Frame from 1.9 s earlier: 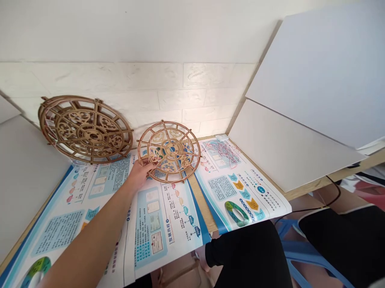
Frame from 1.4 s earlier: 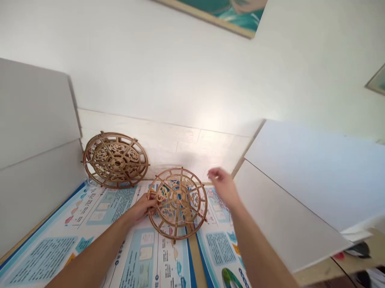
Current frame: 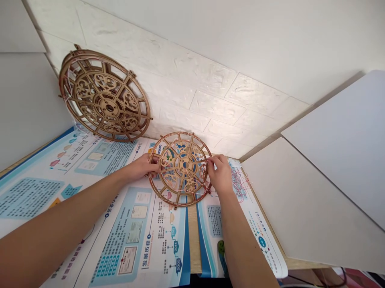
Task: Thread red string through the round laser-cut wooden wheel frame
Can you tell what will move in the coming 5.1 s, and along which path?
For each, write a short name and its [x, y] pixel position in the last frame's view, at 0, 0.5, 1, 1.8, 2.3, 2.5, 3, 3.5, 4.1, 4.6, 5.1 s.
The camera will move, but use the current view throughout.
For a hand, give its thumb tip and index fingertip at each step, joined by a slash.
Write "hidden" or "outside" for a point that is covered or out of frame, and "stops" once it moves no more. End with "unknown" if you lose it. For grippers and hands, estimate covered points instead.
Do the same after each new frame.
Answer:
round laser-cut wooden wheel frame: [183, 166] [182, 167] [183, 166] [182, 164] [183, 165] [183, 169] [184, 175] stops
thin red and white string: [206, 162] [204, 162] [205, 161] [204, 161] [208, 162] [209, 166] [211, 170] [213, 171] [215, 174] stops
right hand: [210, 161]/[205, 161] [208, 161]/[203, 161] [211, 163]/[204, 157] [207, 165]/[207, 152] [215, 161]/[220, 154] [216, 160]/[217, 156] [218, 157]/[219, 155] [215, 159]/[218, 156] [216, 159]/[223, 158] [220, 159]/[225, 158] [216, 161]/[224, 158]

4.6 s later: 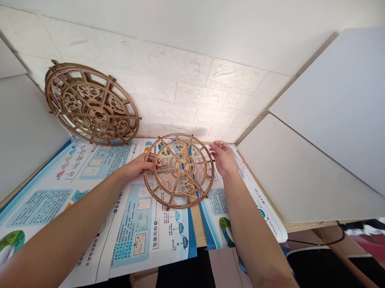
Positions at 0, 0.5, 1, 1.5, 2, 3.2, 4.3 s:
thin red and white string: [209, 161] [208, 161] [207, 161] [204, 159] [202, 158] stops
right hand: [210, 145]/[216, 143] [207, 147]/[215, 144] [207, 145]/[212, 142] [203, 147]/[203, 146] [204, 145]/[203, 147] [203, 147]/[202, 149] [202, 147]/[200, 151]

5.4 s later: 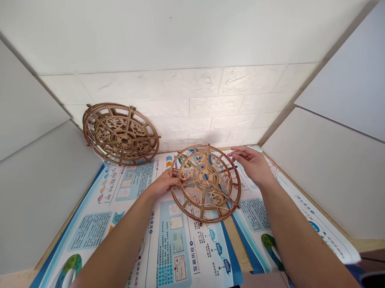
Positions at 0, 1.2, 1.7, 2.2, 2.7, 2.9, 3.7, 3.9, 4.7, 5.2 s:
right hand: [231, 154]/[230, 150] [221, 158]/[222, 159] [233, 148]/[231, 161] [231, 151]/[230, 155] [244, 146]/[241, 152] [251, 143]/[243, 155] [226, 157]/[228, 149] [228, 158]/[234, 149] [226, 169]/[226, 171] [227, 169]/[223, 162]

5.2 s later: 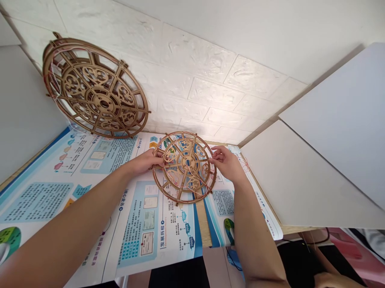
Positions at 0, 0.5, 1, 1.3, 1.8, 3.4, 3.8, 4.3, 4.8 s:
thin red and white string: [209, 162] [209, 161] [206, 162] [210, 160] [211, 163] [206, 179] [207, 172] [213, 166] [210, 165]
right hand: [211, 159]/[209, 152] [211, 159]/[209, 150] [208, 160]/[205, 154] [215, 152]/[212, 152] [213, 163]/[218, 166] [208, 180]/[207, 183] [208, 170]/[208, 173] [244, 142]/[244, 148] [212, 161]/[220, 166]

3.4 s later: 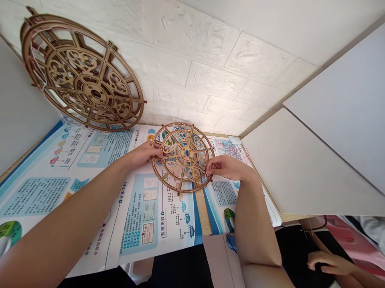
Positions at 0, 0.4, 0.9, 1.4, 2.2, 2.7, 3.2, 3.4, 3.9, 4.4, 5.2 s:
thin red and white string: [206, 170] [206, 164] [213, 157] [210, 157] [205, 160] [201, 163] [187, 169] [187, 168] [190, 164] [180, 176] [176, 176]
right hand: [208, 172]/[207, 174] [208, 162]/[208, 164] [246, 132]/[246, 138] [212, 153]/[220, 157] [210, 168]/[213, 167] [238, 158]/[233, 155] [191, 173]/[189, 170] [190, 174]/[193, 171] [195, 165]/[194, 165] [187, 177]/[184, 179] [183, 177]/[180, 182]

